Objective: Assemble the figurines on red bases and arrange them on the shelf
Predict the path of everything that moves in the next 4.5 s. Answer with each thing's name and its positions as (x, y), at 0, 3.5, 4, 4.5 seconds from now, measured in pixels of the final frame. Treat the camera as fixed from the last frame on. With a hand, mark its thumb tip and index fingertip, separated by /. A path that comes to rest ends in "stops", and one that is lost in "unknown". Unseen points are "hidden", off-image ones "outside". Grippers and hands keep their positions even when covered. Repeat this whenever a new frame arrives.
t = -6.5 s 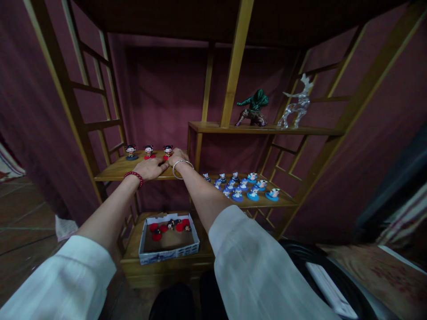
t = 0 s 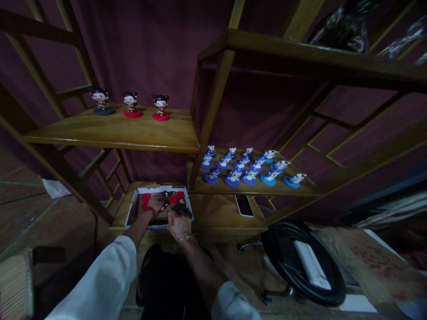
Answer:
right hand: (171, 214)/(172, 218) (177, 210)/(176, 202) stops

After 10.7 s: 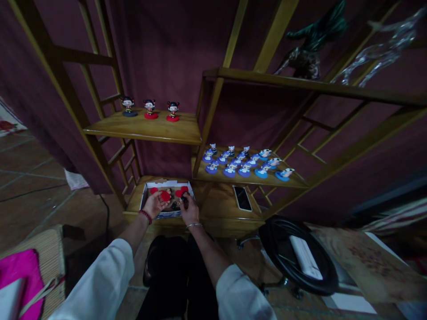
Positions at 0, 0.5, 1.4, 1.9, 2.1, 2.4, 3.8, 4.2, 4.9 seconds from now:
black-haired figurine head: (185, 200) (188, 202) (182, 212) stops
figurine body on red base: (165, 196) (170, 203) (173, 219) stops
left hand: (163, 193)/(168, 192) (166, 201)/(170, 197) (168, 220)/(172, 217) (168, 218)/(170, 215) (169, 218)/(171, 216) (169, 218)/(171, 215) stops
right hand: (182, 202)/(183, 195) (185, 203)/(186, 194) (181, 213)/(181, 204) (179, 215)/(179, 205) stops

